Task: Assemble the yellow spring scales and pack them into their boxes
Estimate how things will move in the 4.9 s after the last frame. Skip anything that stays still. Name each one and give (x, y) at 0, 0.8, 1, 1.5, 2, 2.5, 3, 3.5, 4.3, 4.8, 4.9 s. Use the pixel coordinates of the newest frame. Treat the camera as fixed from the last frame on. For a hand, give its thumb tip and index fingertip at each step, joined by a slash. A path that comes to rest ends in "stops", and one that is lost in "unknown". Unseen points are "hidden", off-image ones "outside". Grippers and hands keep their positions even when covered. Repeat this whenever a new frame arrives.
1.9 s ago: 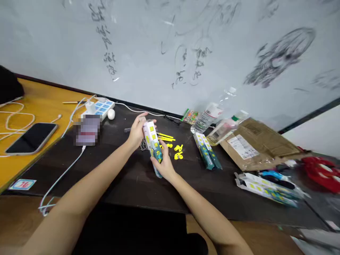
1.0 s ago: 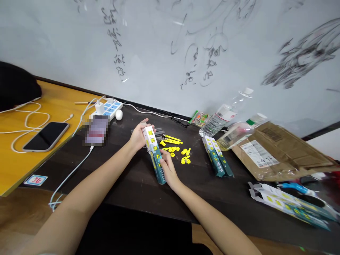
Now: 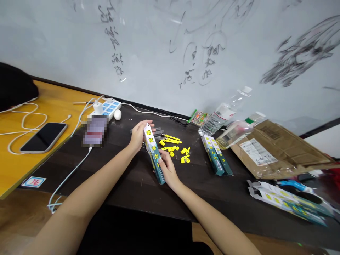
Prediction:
white and teal box: (155, 154) (156, 155) (157, 155) (169, 146) (181, 139) (185, 134) (193, 127) (224, 146) (222, 147) (226, 150) (226, 150)
left hand: (159, 120)/(162, 118) (159, 119)/(167, 121) (162, 121)/(167, 122) (178, 143)/(171, 124) (183, 158)/(185, 133) (183, 158)/(190, 141) (181, 156)/(185, 136) (180, 153)/(186, 141) (180, 154)/(186, 143) (176, 146)/(180, 138) (171, 138)/(174, 135)
right hand: (169, 155)/(168, 146) (170, 155)/(168, 148) (170, 155)/(168, 148) (177, 147)/(179, 143) (188, 142)/(186, 139) (190, 143)/(190, 136) (194, 142)/(201, 138) (233, 154)/(238, 153) (231, 155)/(236, 151) (224, 148)/(223, 142) (203, 152)/(199, 148)

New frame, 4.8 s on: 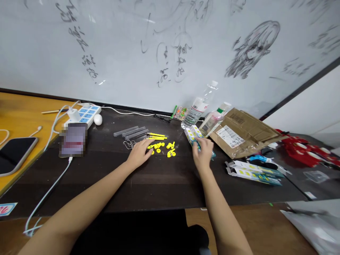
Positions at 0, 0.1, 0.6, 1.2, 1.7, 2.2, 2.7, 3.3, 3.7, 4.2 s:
yellow rod with spring: (156, 139) (156, 139) (156, 139) (151, 144) (146, 149) (147, 151) (142, 146) (149, 150) (148, 151) (149, 154)
left hand: (162, 145)/(165, 137) (156, 138)/(159, 134) (144, 136)/(147, 136) (146, 138)/(150, 139) (156, 142)/(158, 139) (160, 151)/(160, 148) (154, 143)/(155, 143) (157, 149)/(159, 148) (158, 149)/(159, 148) (160, 153)/(162, 147)
right hand: (204, 140)/(204, 134) (188, 146)/(184, 143) (148, 156)/(149, 154) (165, 135)/(163, 134) (157, 147)/(160, 147) (166, 143)/(168, 143) (162, 150)/(163, 148) (166, 148)/(166, 146) (166, 149)/(164, 144) (159, 152)/(161, 150)

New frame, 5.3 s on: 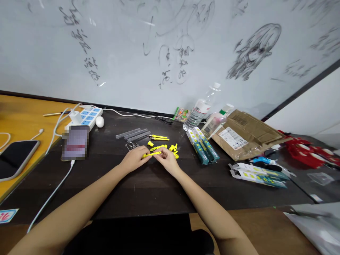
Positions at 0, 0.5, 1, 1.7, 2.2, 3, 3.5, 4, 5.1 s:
yellow rod with spring: (152, 154) (143, 143) (122, 133) (122, 133) (123, 134) (149, 161) (150, 163) (154, 154) (155, 159)
metal wire hook: hidden hidden (138, 150) hidden hidden (155, 158) (155, 162) (156, 161) (158, 159)
left hand: (161, 152)/(160, 153) (154, 142)/(155, 141) (135, 130)/(133, 130) (135, 131)/(134, 131) (136, 131)/(136, 130) (165, 149)/(161, 152) (166, 153)/(163, 154) (164, 149)/(164, 155) (166, 156)/(166, 159)
right hand: (164, 151)/(165, 150) (168, 148)/(167, 143) (151, 145)/(151, 144) (144, 143)/(144, 142) (144, 146)/(144, 145) (167, 156)/(167, 154) (165, 156)/(167, 154) (167, 152)/(169, 153) (169, 151)/(173, 152)

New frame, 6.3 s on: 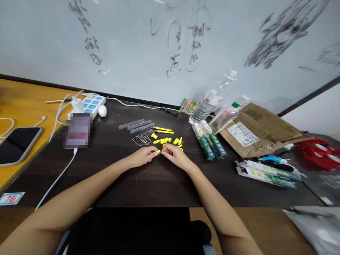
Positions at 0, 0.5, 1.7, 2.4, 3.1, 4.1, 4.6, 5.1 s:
yellow rod with spring: (158, 152) (155, 153) (157, 155) (156, 153) (159, 151) (156, 142) (151, 143) (156, 159)
small yellow round cap: hidden hidden hidden hidden hidden (156, 141) (153, 152) (150, 169)
metal wire hook: hidden hidden hidden hidden hidden hidden (152, 160) (142, 172)
left hand: (168, 149)/(168, 152) (167, 151)/(166, 156) (166, 153)/(170, 153) (167, 150)/(170, 151) (170, 147)/(172, 140) (162, 133)/(161, 130) (167, 138)/(167, 136) (174, 151)/(172, 155)
right hand: (172, 149)/(173, 151) (170, 150)/(173, 154) (169, 148)/(174, 151) (170, 148)/(174, 152) (170, 148)/(171, 144) (166, 149)/(170, 148) (164, 151)/(168, 150) (175, 141)/(171, 141)

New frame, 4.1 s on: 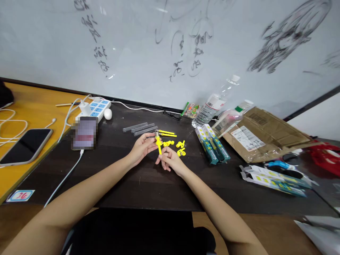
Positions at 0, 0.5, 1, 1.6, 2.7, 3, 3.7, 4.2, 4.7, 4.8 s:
yellow rod with spring: (159, 145) (154, 145) (159, 161) (154, 162) (151, 161) (151, 159) (153, 153) (156, 154) (156, 155) hidden
small yellow round cap: (159, 143) (156, 154) (153, 170) (146, 169) (145, 169) (144, 169) hidden hidden hidden hidden
metal wire hook: hidden (155, 162) (145, 173) hidden hidden hidden hidden hidden hidden hidden
yellow plastic hanger piece: (183, 144) (183, 144) (183, 144) (183, 144) (185, 146) (187, 146) (180, 146) (171, 152) stops
left hand: (165, 135)/(165, 132) (170, 140)/(170, 139) (177, 153)/(175, 157) (175, 148)/(171, 149) (173, 147)/(171, 147) (172, 147)/(170, 146) (170, 149)/(169, 147) (172, 151)/(172, 151) (171, 152)/(170, 153) (170, 153)/(169, 154)
right hand: (169, 151)/(173, 151) (167, 153)/(171, 152) (178, 143)/(174, 143) (175, 147)/(175, 148) (195, 141)/(196, 141) (201, 142)/(196, 139) (188, 143)/(188, 141) (173, 148)/(174, 149) (173, 151)/(174, 152) (173, 152)/(174, 152)

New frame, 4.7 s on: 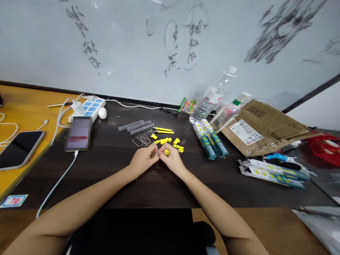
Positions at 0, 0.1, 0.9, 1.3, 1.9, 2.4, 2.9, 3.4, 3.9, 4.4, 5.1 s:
yellow rod with spring: (152, 154) hidden hidden hidden hidden hidden hidden (150, 159) (144, 164) (148, 167) (153, 156)
small yellow round cap: hidden hidden hidden hidden hidden hidden hidden (137, 171) (135, 172) (138, 174) (153, 170)
metal wire hook: hidden hidden hidden hidden hidden hidden hidden hidden (128, 175) (130, 177) (146, 177)
yellow plastic hanger piece: (167, 152) (167, 152) (162, 150) (161, 152) (158, 154) (161, 156) (160, 153) (160, 152) (165, 148) (162, 150) (146, 138)
left hand: (167, 151)/(167, 151) (167, 151)/(166, 152) (163, 150)/(163, 151) (165, 151)/(163, 151) (166, 152)/(164, 152) (167, 150)/(165, 151) (167, 149)/(167, 151) (170, 145)/(166, 146) (170, 145)/(168, 149) (174, 152)/(173, 154) (165, 136)/(162, 137)
right hand: (169, 149)/(171, 150) (169, 150)/(171, 150) (173, 148)/(173, 149) (173, 144)/(170, 148) (169, 146)/(170, 150) (169, 146)/(171, 149) (170, 146)/(171, 150) (171, 148)/(169, 147) (174, 144)/(175, 143) (175, 143)/(175, 137) (162, 159)/(158, 158)

